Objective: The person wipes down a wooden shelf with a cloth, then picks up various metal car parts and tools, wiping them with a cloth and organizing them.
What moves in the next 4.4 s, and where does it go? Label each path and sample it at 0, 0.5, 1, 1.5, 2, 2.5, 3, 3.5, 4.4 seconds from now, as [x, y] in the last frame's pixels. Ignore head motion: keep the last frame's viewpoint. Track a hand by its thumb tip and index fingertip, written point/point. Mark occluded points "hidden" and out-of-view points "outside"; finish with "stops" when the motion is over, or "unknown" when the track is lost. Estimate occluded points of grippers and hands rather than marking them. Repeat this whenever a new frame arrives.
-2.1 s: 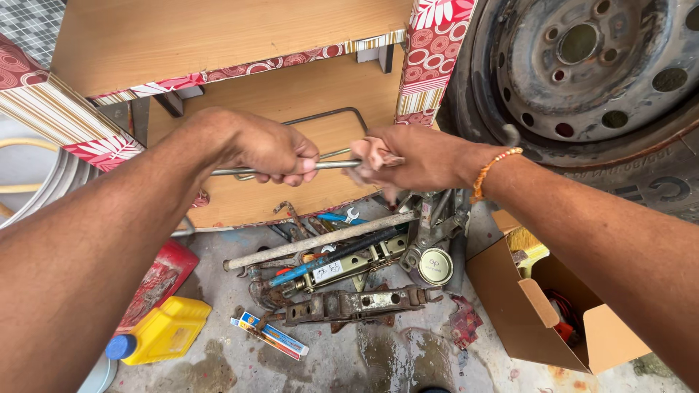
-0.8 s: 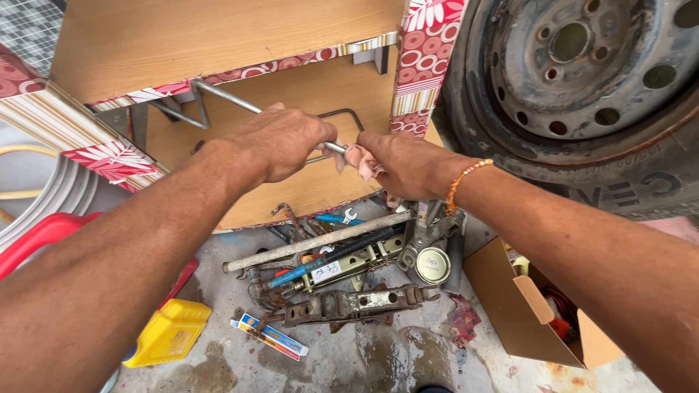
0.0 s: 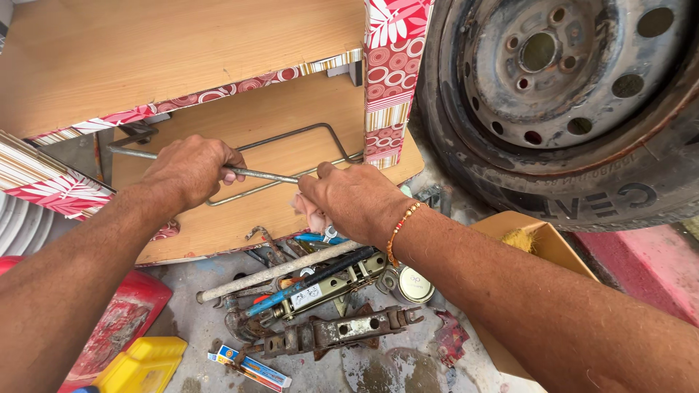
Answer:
long metal crank rod with hooked end: [257, 174] [242, 171] [237, 153] [230, 145] [250, 151] [249, 158] [254, 163] [254, 165] [196, 185]
pink cloth rag: [311, 213] [283, 219] [269, 219] [252, 206] [265, 200] [283, 192] [293, 195] [293, 205] [335, 199]
left hand: [237, 178]/[241, 176] [219, 177]/[228, 175] [205, 165]/[216, 164] [201, 158]/[209, 156] [241, 166]/[248, 164] [247, 173]/[252, 170] [248, 181]/[251, 178] [240, 180]/[247, 172] [253, 230]/[274, 200]
right hand: [314, 210]/[314, 195] [295, 219]/[286, 207] [290, 222]/[278, 208] [269, 209]/[259, 193] [293, 210]/[277, 186] [297, 197]/[293, 181] [295, 195]/[300, 180] [293, 206]/[302, 191] [362, 199]/[343, 194]

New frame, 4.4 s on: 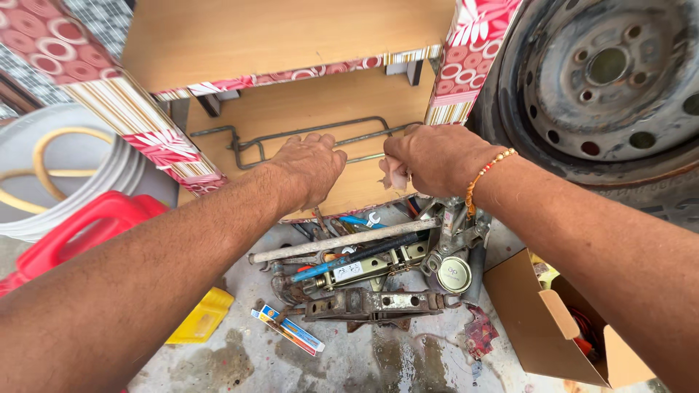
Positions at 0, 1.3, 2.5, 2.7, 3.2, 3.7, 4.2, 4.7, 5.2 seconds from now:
pink cloth rag: [393, 172] [405, 180] [368, 175] [358, 163] [357, 177] [423, 156] [430, 167] [412, 194] [398, 200]
left hand: [307, 193]/[329, 168] [313, 201]/[312, 189] [368, 157]/[370, 154] [349, 150]/[348, 149] [356, 174]/[350, 160] [391, 166]/[386, 168] [403, 179]/[401, 180] [332, 248]/[348, 230] [313, 252]/[323, 248]
right hand: [421, 176]/[402, 169] [393, 173]/[410, 167] [369, 141]/[374, 142] [350, 154]/[372, 144] [347, 165]/[358, 143] [431, 159]/[418, 146] [434, 161]/[432, 148] [408, 191]/[411, 188] [395, 197]/[390, 183]

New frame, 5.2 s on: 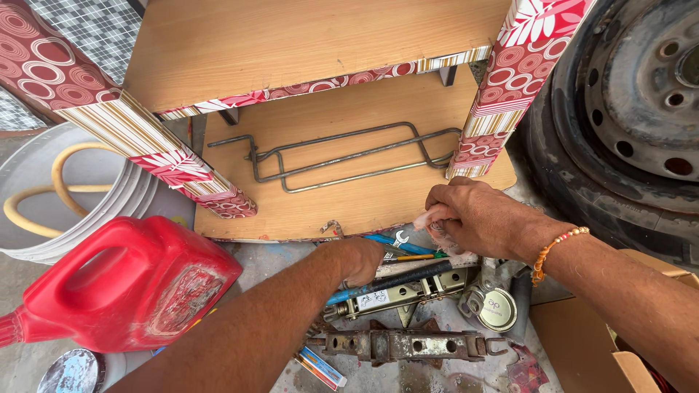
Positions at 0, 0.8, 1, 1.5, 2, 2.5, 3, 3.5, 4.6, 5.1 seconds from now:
pink cloth rag: [441, 230] [451, 229] [441, 227] [435, 238] [433, 257] [434, 271] [449, 278] [460, 256] [499, 291] [523, 263]
short rusty metal hook: [336, 229] [336, 229] [336, 229] [336, 229] [348, 233] [359, 236] [369, 239] [371, 220] [388, 198] [419, 171]
left hand: [347, 281]/[357, 275] [333, 210]/[348, 195] [327, 213]/[339, 198] [317, 227]/[323, 217] [345, 258]/[340, 228] [371, 265]/[373, 239] [364, 234]/[363, 229] [381, 226]/[362, 225] [407, 161]/[389, 200] [392, 125]/[397, 133]
right hand: [439, 226]/[431, 210] [446, 231]/[445, 215] [434, 232]/[438, 212] [445, 235]/[445, 228] [441, 255]/[438, 253] [453, 275]/[445, 265] [458, 269]/[450, 273] [460, 260]/[467, 254] [439, 252]/[449, 242] [468, 209]/[480, 174]

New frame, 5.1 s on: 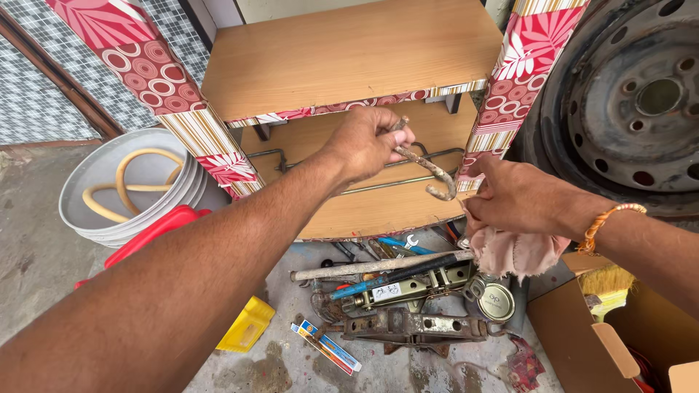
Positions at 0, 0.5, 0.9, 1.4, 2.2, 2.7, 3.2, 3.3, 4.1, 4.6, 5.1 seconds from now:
pink cloth rag: [513, 249] [484, 233] [476, 227] [453, 251] [397, 297] stops
short rusty metal hook: [429, 166] [448, 155] [436, 165] [412, 159] [443, 149] [503, 199] [622, 197] [698, 233] outside [696, 347] [653, 345]
left hand: [407, 134]/[411, 141] [420, 138]/[431, 120] [395, 79]/[409, 121] [418, 157]/[416, 171] [443, 152]/[442, 170] [480, 229]/[484, 229] [575, 217]/[571, 217] [610, 217]/[611, 213] [599, 268]/[598, 270] [602, 275]/[608, 273] [606, 278]/[602, 272]
right hand: [468, 204]/[479, 178] [465, 180]/[450, 190] [459, 181]/[462, 187] [444, 197]/[462, 198] [472, 168]/[490, 132] [523, 204]/[520, 201] [650, 200]/[653, 198] outside outside [694, 335]/outside [653, 321]/[654, 311]

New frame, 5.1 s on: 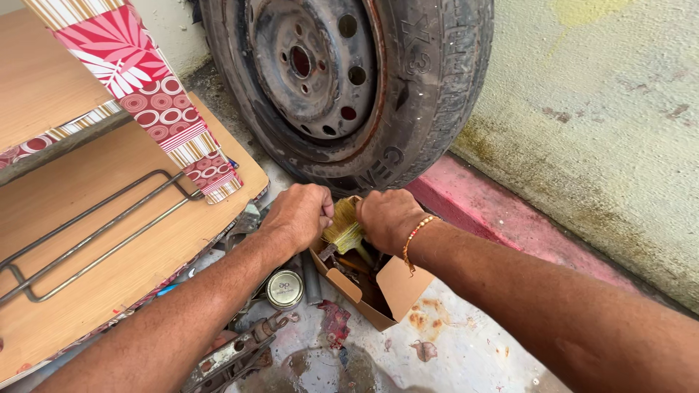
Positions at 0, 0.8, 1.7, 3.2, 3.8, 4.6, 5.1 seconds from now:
pink cloth rag: [222, 341] [222, 341] [222, 341] [222, 341] [222, 341] [208, 336] [222, 304]
left hand: [330, 222]/[327, 219] [322, 234]/[318, 231] [322, 219]/[307, 220] [123, 290]/[129, 284] [148, 289]/[144, 278] [136, 316]/[148, 309] [163, 280]/[176, 275]
right hand: [372, 234]/[374, 225] [403, 223]/[412, 213] [401, 205]/[404, 203] [189, 240]/[185, 236] [198, 272]/[197, 248] [236, 240]/[232, 237] [208, 283]/[205, 255]

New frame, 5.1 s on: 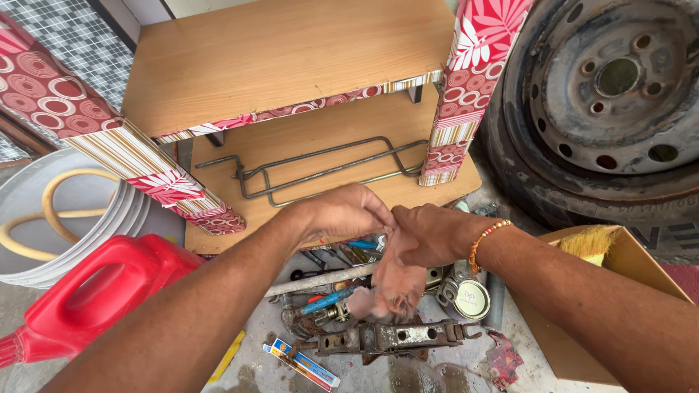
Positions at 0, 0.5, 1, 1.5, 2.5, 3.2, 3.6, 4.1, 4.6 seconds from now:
pink cloth rag: [394, 278] [362, 231] [370, 198] [328, 252] [313, 254] [370, 249] [415, 249] [393, 242] [369, 199]
hammer with blue and black handle: [349, 290] [349, 290] [349, 290] [349, 290] [349, 290] [349, 290] [356, 284] [346, 288] [322, 236]
left hand: [380, 237]/[388, 237] [345, 255]/[350, 251] [341, 193]/[357, 198] [324, 240]/[325, 232] [315, 233]/[305, 227] [367, 192]/[381, 235] [356, 286]/[353, 279] [354, 287]/[348, 267] [335, 229]/[318, 211]
right hand: [411, 258]/[412, 230] [372, 200]/[368, 192] [362, 234]/[371, 226] [378, 246]/[374, 230] [408, 236]/[397, 223] [356, 248]/[360, 214] [422, 220]/[412, 215] [397, 218]/[394, 216] [393, 195]/[386, 182]

